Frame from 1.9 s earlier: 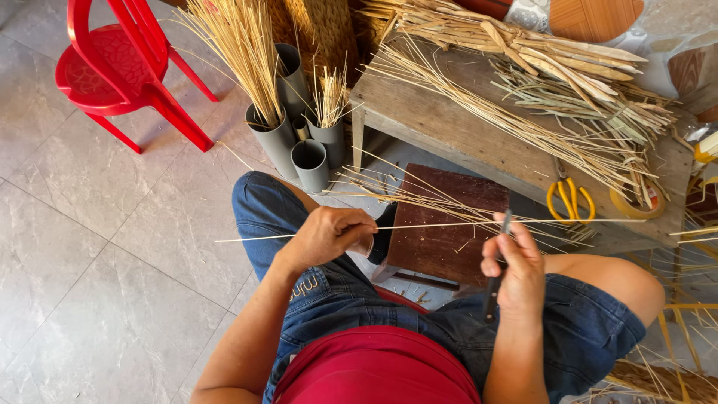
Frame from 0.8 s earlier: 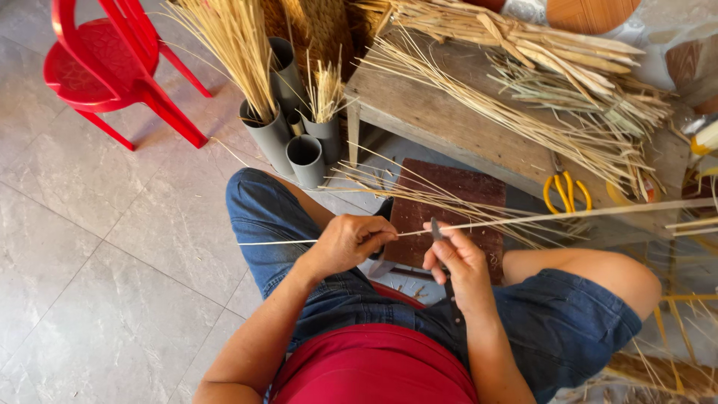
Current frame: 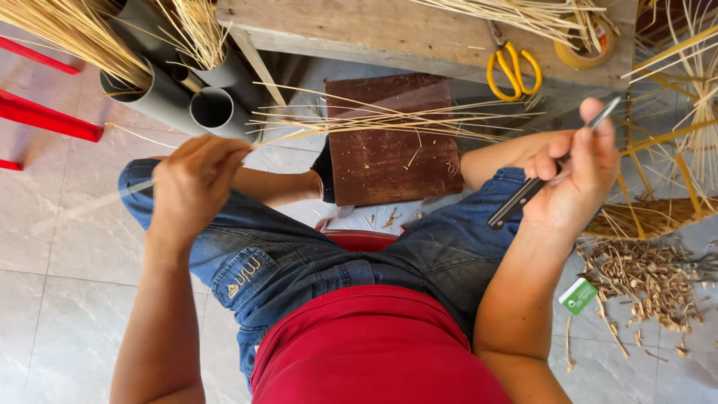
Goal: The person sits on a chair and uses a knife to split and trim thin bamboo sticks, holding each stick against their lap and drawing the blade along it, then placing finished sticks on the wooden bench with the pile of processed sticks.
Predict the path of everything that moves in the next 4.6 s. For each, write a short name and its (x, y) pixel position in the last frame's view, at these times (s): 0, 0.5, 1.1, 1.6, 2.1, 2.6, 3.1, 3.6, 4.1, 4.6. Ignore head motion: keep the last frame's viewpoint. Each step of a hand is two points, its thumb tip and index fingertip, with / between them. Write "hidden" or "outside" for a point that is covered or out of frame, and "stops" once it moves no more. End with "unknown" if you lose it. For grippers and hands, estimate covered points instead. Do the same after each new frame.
black-handled knife: (554, 166) (584, 36) (575, 47) (548, 40) (555, 43) (539, 57) (515, 57) (604, 77) (522, 79) (512, 76)
thin bamboo stick: (256, 146) (367, 105) hidden hidden hidden hidden hidden hidden hidden hidden
thin bamboo stick: hidden hidden hidden hidden outside outside (503, 7) (464, 13) (490, 30) (456, 40)
left hand: (244, 153)/(245, 147) (376, 104)/(373, 103) (408, 35)/(408, 29) outside outside outside (461, 16)/(463, 15) (402, 16)/(408, 20) (424, 22)/(436, 11) (428, 34)/(428, 32)
right hand: (591, 129)/(591, 111) outside (595, 5)/outside (560, 4)/outside (568, 3)/outside (550, 11)/outside (522, 19)/outside (638, 36)/(639, 13) (533, 44)/(533, 15) (523, 45)/(517, 34)

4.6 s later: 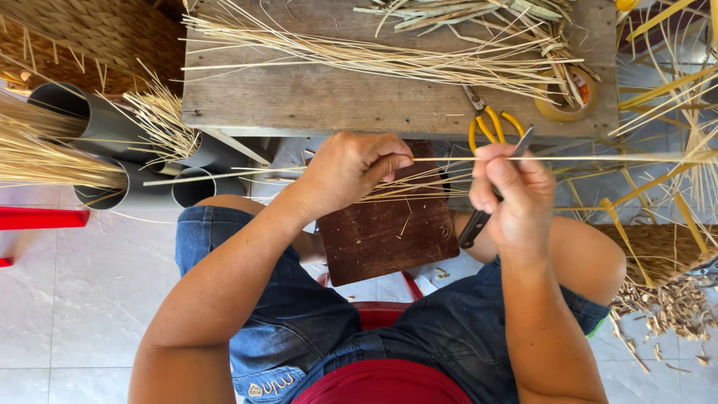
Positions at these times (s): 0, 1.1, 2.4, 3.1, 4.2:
black-handled knife: (496, 191) (488, 187) (452, 214) (462, 217) (627, 207)
thin bamboo stick: (432, 159) (464, 161) (455, 156) (486, 164) (365, 154)
left hand: (402, 160)/(402, 156) (404, 178)/(412, 163) (436, 168)/(445, 150) (424, 179)/(428, 171) (370, 164)/(374, 159)
right hand: (504, 161)/(495, 146) (504, 151)/(486, 149) (455, 193)/(457, 143) (461, 186)/(447, 155) (669, 164)/(672, 129)

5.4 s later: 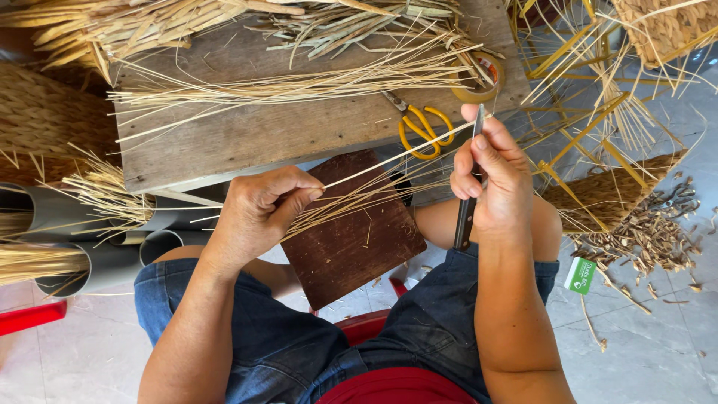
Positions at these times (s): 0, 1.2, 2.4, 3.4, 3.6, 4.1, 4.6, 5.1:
black-handled knife: (472, 180) (411, 215) (493, 184) (402, 216) (429, 217) (393, 234) (416, 219) (457, 202)
thin bamboo stick: (309, 194) (364, 179) (342, 122) (235, 143) (245, 138) (431, 108) (474, 136) (467, 144)
left hand: (310, 194)/(314, 190) (365, 182)/(364, 173) (144, 123)/(166, 133) (286, 140)/(309, 120) (282, 154)/(294, 126) (342, 226)/(359, 222) (313, 226)/(329, 222) (286, 236)/(307, 226)
right hand: (484, 140)/(475, 115) (405, 194)/(392, 159) (518, 145)/(526, 108) (405, 188)/(400, 149) (424, 187)/(404, 160) (376, 210)/(354, 188) (401, 190)/(381, 172) (453, 165)/(443, 144)

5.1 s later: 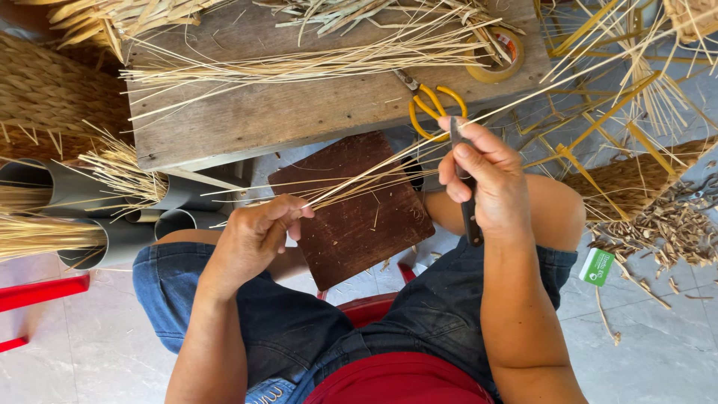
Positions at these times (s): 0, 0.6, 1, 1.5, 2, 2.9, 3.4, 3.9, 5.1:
black-handled knife: (464, 182) (465, 194) (471, 201) (465, 203) (471, 201) (528, 190) (426, 245) (454, 224) (441, 228)
thin bamboo stick: (477, 120) (444, 146) (406, 179) (343, 211) (357, 218) (338, 212) (412, 198) (416, 196) (388, 212)
left hand: (289, 214)/(310, 203) (345, 204)/(353, 199) (286, 251)/(298, 239) (251, 284)/(256, 263) (295, 268)/(307, 259) (301, 264)/(314, 253) (364, 251)/(357, 236) (287, 248)/(292, 252) (316, 283)/(321, 273)
right hand: (461, 143)/(452, 121) (464, 158)/(445, 134) (469, 165)/(448, 141) (461, 166)/(439, 141) (463, 164)/(443, 141) (551, 152)/(542, 123) (410, 219)/(389, 194) (453, 193)/(437, 163) (435, 195)/(418, 177)

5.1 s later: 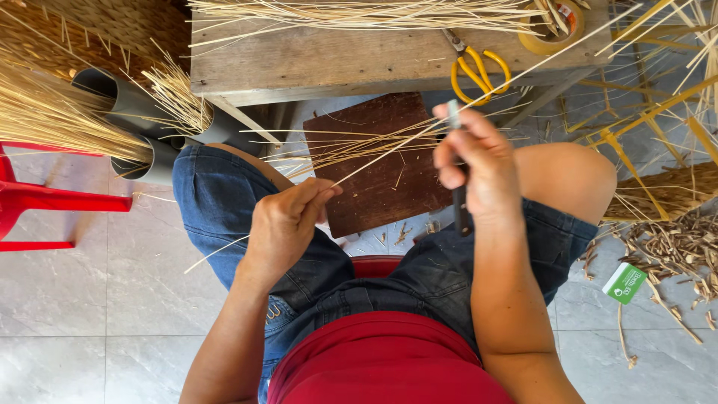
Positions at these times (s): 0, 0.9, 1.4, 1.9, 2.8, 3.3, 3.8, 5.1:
black-handled knife: (460, 168) (429, 187) (479, 175) (454, 177) (377, 230) (391, 215) (403, 202) (403, 218)
thin bamboo stick: (409, 139) (417, 137) (332, 179) (373, 176) (335, 199) (272, 239) (316, 211) (238, 233)
left hand: (330, 193)/(336, 186) (319, 217)/(337, 227) (294, 229)/(312, 241) (282, 238)/(296, 250) (308, 230)/(320, 227) (248, 258)/(259, 257) (282, 249)/(298, 242) (220, 265)/(237, 259)
right hand: (459, 133)/(446, 114) (419, 154)/(402, 141) (481, 140)/(473, 102) (456, 142)/(444, 124) (354, 203)/(339, 186) unknown

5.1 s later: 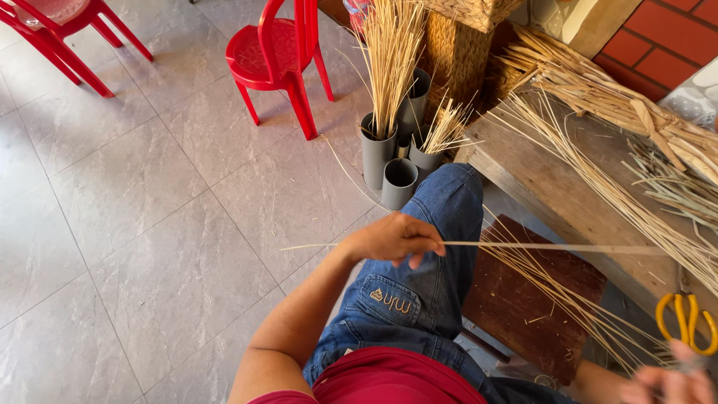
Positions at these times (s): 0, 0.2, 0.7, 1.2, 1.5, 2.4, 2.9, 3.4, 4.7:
black-handled knife: (548, 353) (547, 355) (611, 353) outside (554, 351) outside (570, 371) (530, 351) (610, 387)
thin bamboo stick: (471, 244) (529, 288) (502, 288) (454, 252) (543, 299) (490, 288) (601, 331) (621, 343) (595, 326)
left hand: (437, 247)/(444, 255) (480, 282)/(488, 290) (469, 281)/(473, 289) (430, 251)/(435, 260) (467, 281)/(470, 292) (428, 263)/(432, 270) (484, 295)/(490, 302) (489, 292)/(497, 299) (477, 284)/(485, 290)
right hand: (649, 366)/(657, 340) (556, 332)/(557, 302) (613, 338)/(611, 314) outside (562, 341)/(563, 310) outside (584, 343)/(581, 316) (534, 323)/(528, 298) (632, 358)/(625, 336)

